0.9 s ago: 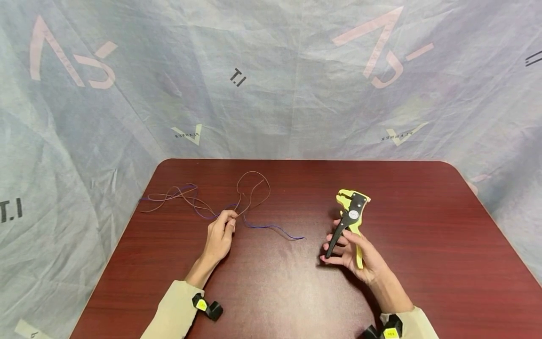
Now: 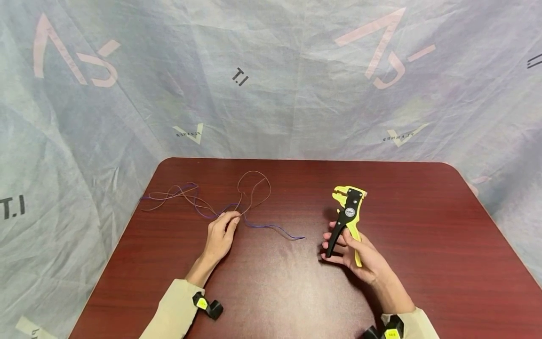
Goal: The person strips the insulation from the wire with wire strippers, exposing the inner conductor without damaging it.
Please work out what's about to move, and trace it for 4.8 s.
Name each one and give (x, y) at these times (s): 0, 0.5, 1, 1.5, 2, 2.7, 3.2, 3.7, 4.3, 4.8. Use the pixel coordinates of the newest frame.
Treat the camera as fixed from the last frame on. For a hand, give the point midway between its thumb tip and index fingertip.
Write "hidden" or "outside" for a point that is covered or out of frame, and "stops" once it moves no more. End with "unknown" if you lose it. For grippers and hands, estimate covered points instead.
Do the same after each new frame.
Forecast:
yellow and black wire stripper: (349, 217) (348, 217) (350, 214) (348, 215) (348, 212) (344, 209) (338, 208) (334, 207) (331, 209) (327, 212)
left hand: (240, 217) (238, 220) (241, 219) (242, 219) (245, 218) (247, 217) (247, 221) (246, 218) (246, 216) (254, 213)
right hand: (338, 227) (335, 230) (342, 224) (336, 227) (341, 222) (337, 221) (328, 222) (324, 221) (322, 223) (319, 227)

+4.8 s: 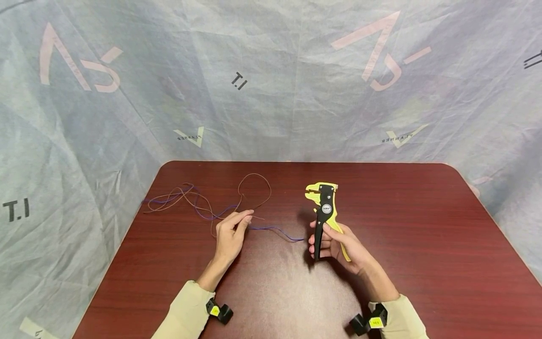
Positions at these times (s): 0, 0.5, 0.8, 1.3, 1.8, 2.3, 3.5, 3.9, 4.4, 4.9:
yellow and black wire stripper: (325, 213) (324, 216) (321, 220) (310, 225) (307, 232) (302, 234) (303, 238) stops
left hand: (253, 215) (256, 215) (261, 212) (263, 211) (268, 214) (271, 215) (273, 220) stops
right hand: (318, 228) (314, 233) (311, 241) (301, 248) (298, 255) (294, 259) (295, 268) (294, 271) stops

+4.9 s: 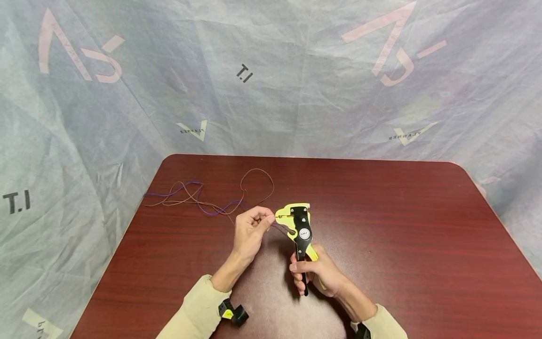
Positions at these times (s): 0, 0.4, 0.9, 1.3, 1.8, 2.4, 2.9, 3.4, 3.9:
yellow and black wire stripper: (304, 237) (306, 235) (305, 234) (313, 230) (338, 217) (348, 221) (357, 226) stops
left hand: (274, 219) (274, 220) (276, 219) (269, 217) (266, 216) (268, 226) (268, 235) (272, 241) (274, 246)
right hand: (294, 271) (295, 270) (295, 266) (303, 260) (326, 244) (336, 249) (344, 250) stops

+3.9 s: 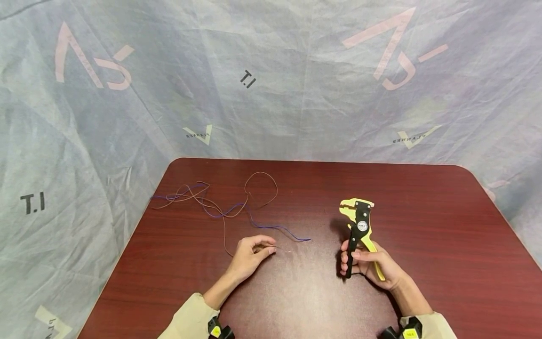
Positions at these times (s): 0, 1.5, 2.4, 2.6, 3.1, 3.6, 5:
thin blue wire: (242, 203) (242, 203) (242, 203) (242, 203) (242, 203) (257, 226) (257, 220)
left hand: (277, 248) (262, 230) (259, 217) (257, 218) (258, 223) (258, 223) (254, 220)

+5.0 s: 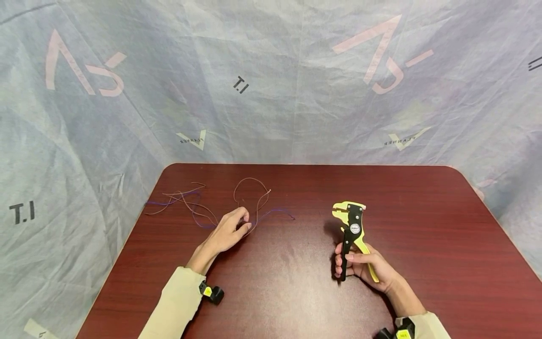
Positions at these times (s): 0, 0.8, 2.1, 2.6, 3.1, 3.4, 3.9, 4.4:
left hand: (249, 224) (253, 223) (253, 226) (258, 226) stops

